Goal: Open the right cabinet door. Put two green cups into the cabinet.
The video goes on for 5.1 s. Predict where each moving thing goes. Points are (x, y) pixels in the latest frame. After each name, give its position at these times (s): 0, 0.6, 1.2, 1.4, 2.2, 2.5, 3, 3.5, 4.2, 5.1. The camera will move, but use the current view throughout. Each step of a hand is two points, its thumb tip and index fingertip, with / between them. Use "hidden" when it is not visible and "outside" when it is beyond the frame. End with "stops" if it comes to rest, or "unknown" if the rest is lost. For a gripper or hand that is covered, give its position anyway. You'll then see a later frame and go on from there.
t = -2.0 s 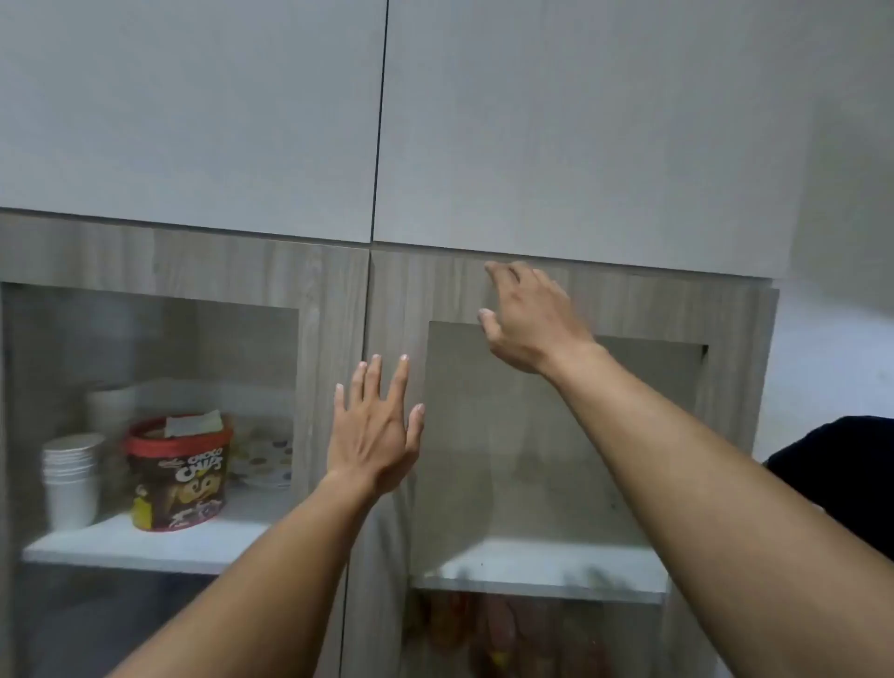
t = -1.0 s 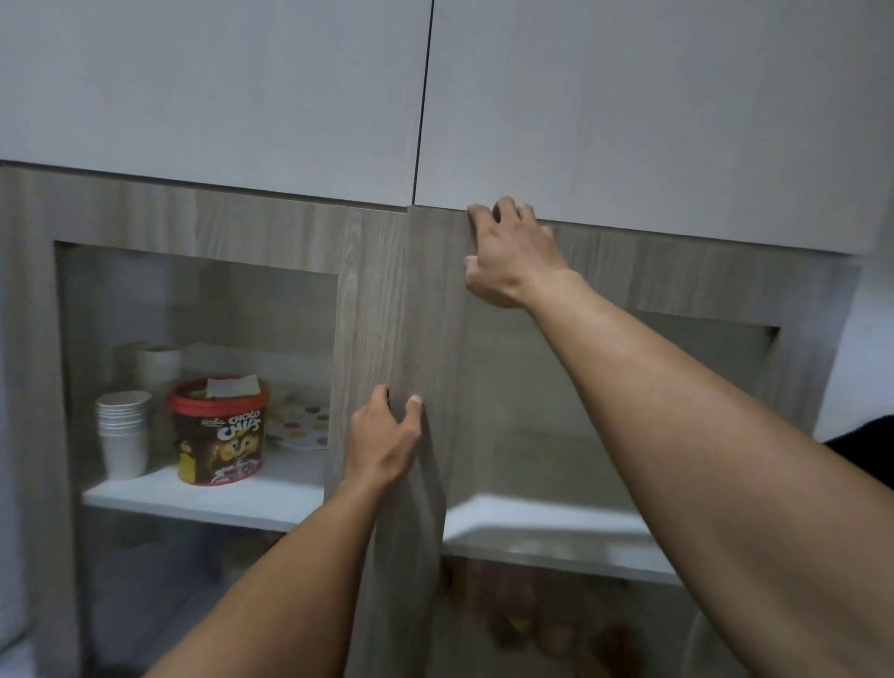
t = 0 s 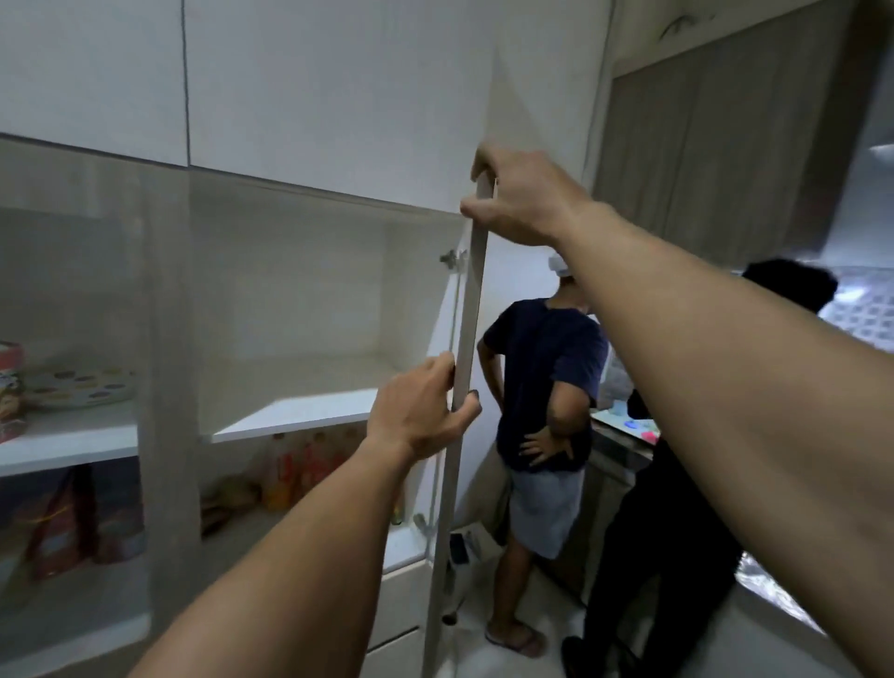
wood-framed glass cabinet door: (458, 419) (554, 423) (575, 390) (578, 389) (504, 369) stops
left hand: (479, 388)/(456, 377) (694, 395)/(632, 322) (738, 379)/(681, 320) (741, 379)/(687, 319) (531, 311)/(515, 272) (375, 337)/(351, 296) (57, 452)/outside outside outside outside
right hand: (469, 202)/(482, 184) (704, 234)/(700, 201) (763, 256)/(748, 217) (766, 262)/(751, 219) (569, 272)/(565, 240) (408, 299)/(407, 266) (109, 392)/(101, 340) outside outside outside

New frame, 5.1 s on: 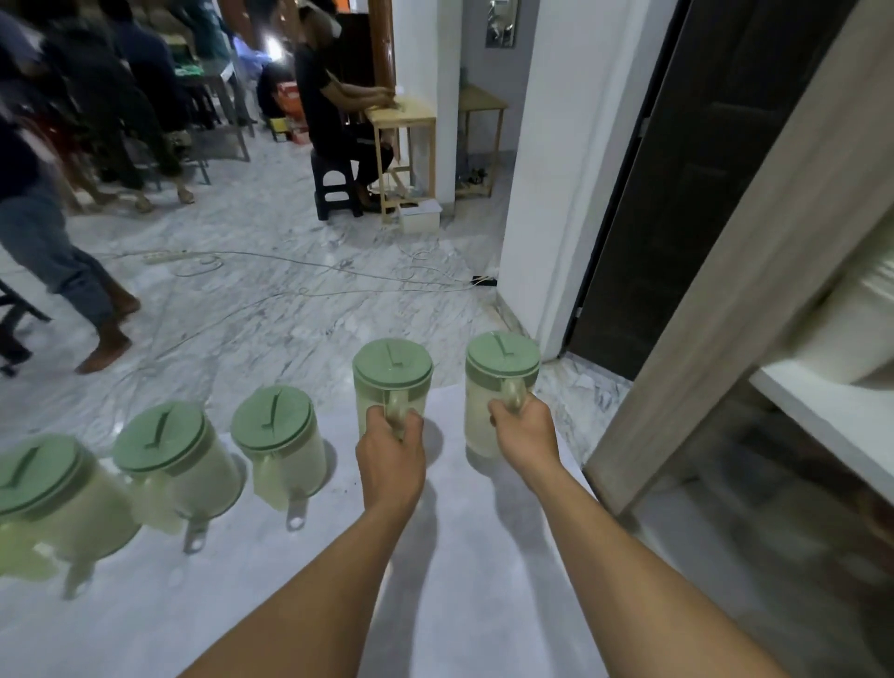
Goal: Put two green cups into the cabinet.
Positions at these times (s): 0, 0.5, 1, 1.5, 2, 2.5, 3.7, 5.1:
pale green lidded cup: (500, 391) (605, 408) hidden hidden hidden hidden hidden hidden
pale green lidded cup: (393, 391) (396, 342) hidden hidden hidden hidden hidden hidden
left hand: (406, 408)/(400, 422) (401, 373)/(394, 397) unknown
right hand: (492, 404)/(493, 411) (600, 428)/(590, 453) unknown

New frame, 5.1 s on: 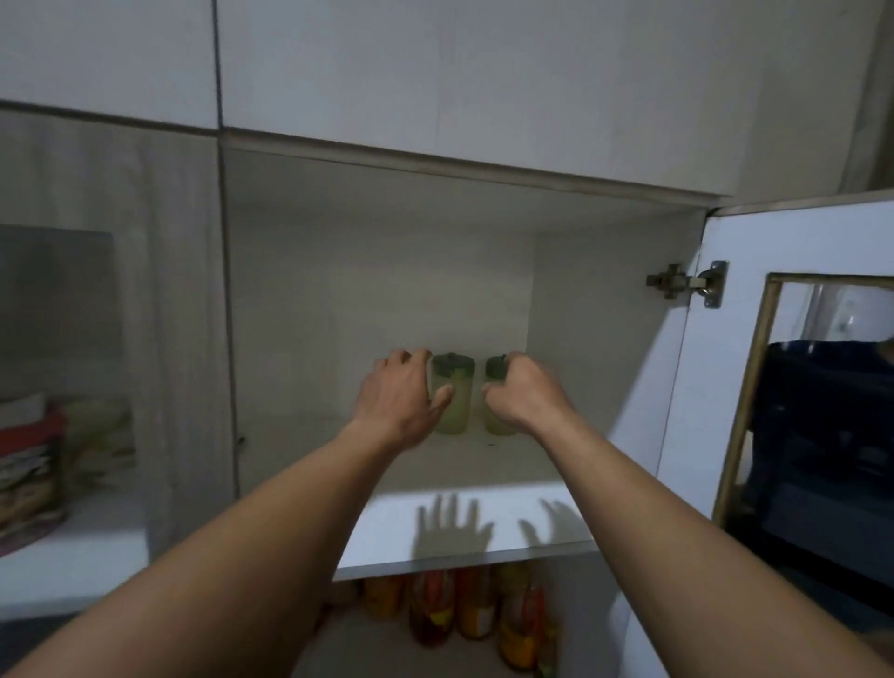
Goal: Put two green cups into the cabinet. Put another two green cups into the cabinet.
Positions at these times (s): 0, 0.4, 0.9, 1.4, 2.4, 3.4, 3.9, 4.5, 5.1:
left hand: (451, 383)/(425, 354) (284, 375)/(254, 338) outside unknown
right hand: (486, 386)/(500, 375) (354, 367)/(391, 337) outside unknown

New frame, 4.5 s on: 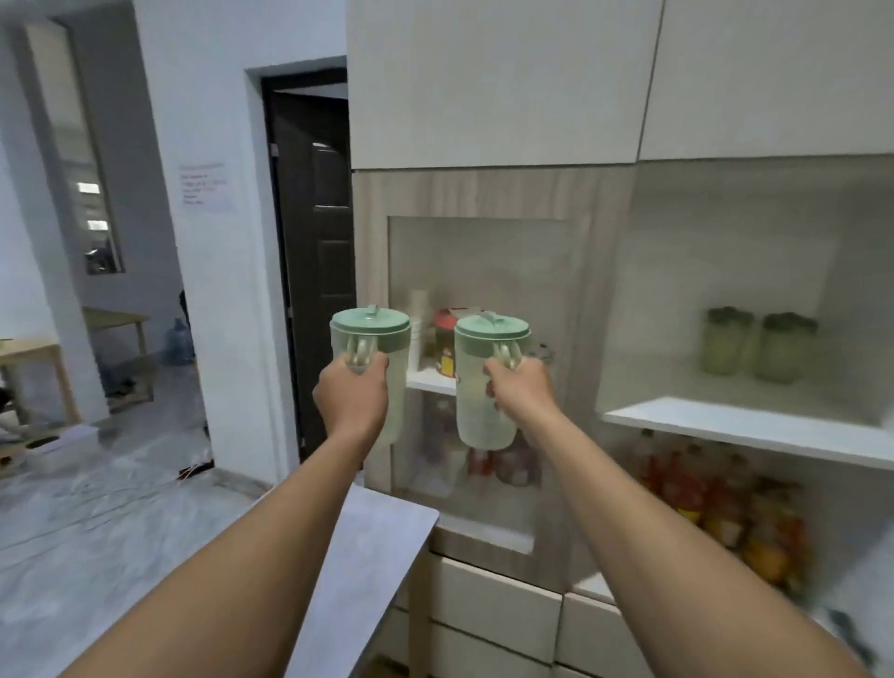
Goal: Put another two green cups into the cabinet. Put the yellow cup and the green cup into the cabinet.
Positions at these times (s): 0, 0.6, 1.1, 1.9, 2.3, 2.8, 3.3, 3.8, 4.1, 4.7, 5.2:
pale green lidded cup: (489, 379) (769, 368) (787, 364) (721, 337) (698, 335) stops
pale green lidded cup: (372, 372) (656, 339) (701, 332) (666, 321) (651, 325) (643, 327) stops
left hand: (377, 353)/(380, 370) (664, 322)/(665, 336) (710, 319)/(711, 331) (674, 308)/(666, 317) (659, 317)/(651, 324) (656, 323)/(638, 327) (686, 317)/(658, 297) (680, 293)/(664, 274) (607, 307)/(591, 292) (299, 430)/(259, 400) outside
right hand: (486, 365)/(483, 379) (769, 352)/(761, 359) (787, 352)/(780, 351) (719, 331)/(716, 334) (694, 332)/(690, 337) (682, 326)/(688, 332) (719, 325)/(730, 311) (712, 290)/(721, 281) (648, 301)/(651, 287) (372, 385)/(373, 353) (4, 597)/(38, 536)

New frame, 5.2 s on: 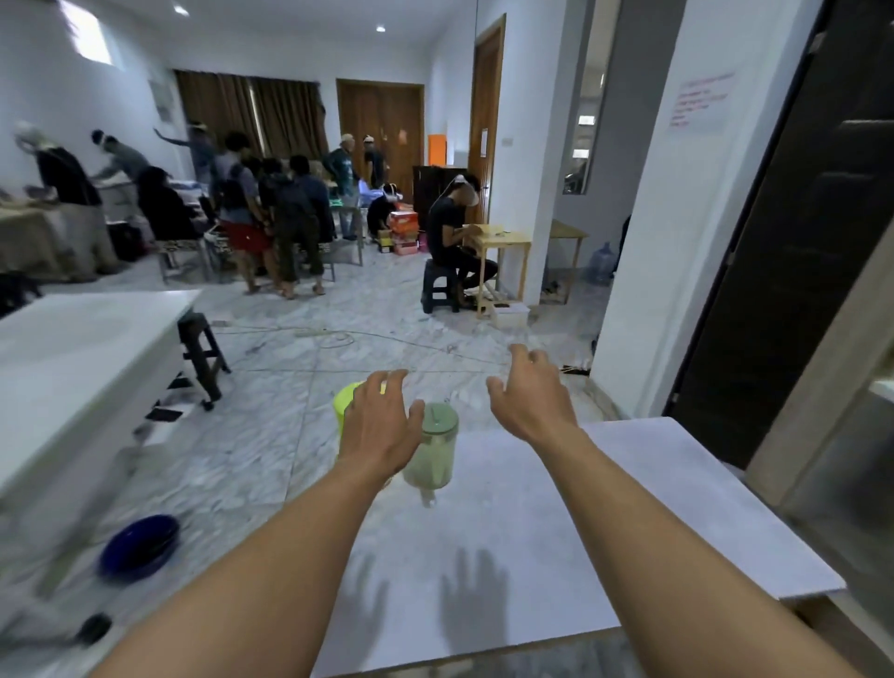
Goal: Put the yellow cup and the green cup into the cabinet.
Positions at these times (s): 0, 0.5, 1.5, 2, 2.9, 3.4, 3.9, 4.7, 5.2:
pale green lidded cup: (433, 445) (433, 445) (450, 425) (584, 406) hidden hidden hidden hidden hidden
large yellow lidded cup: (349, 408) (349, 408) (383, 427) (475, 376) outside hidden hidden hidden hidden
left hand: (420, 398)/(402, 370) (384, 430)/(353, 423) (376, 399)/(372, 410) (474, 331)/(468, 365) outside unknown
right hand: (498, 373)/(517, 350) (430, 434)/(449, 414) (444, 425)/(450, 432) (585, 400)/(581, 414) unknown

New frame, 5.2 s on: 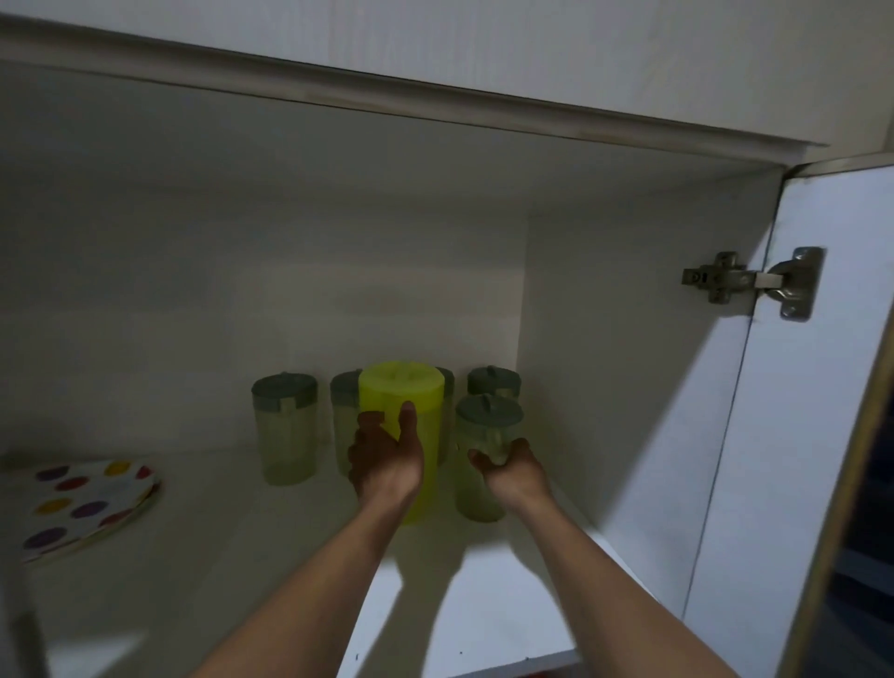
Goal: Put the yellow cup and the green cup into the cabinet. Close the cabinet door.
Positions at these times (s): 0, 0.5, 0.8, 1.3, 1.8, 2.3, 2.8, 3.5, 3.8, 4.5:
wood-framed glass cabinet door: (810, 447) (810, 447) (810, 447) (810, 447) outside outside hidden outside outside (463, 535)
left hand: (402, 403)/(378, 412) (444, 393)/(412, 382) (603, 362)/(567, 331) unknown
right hand: (469, 450)/(498, 452) (523, 475)/(553, 428) (735, 473)/(768, 379) unknown

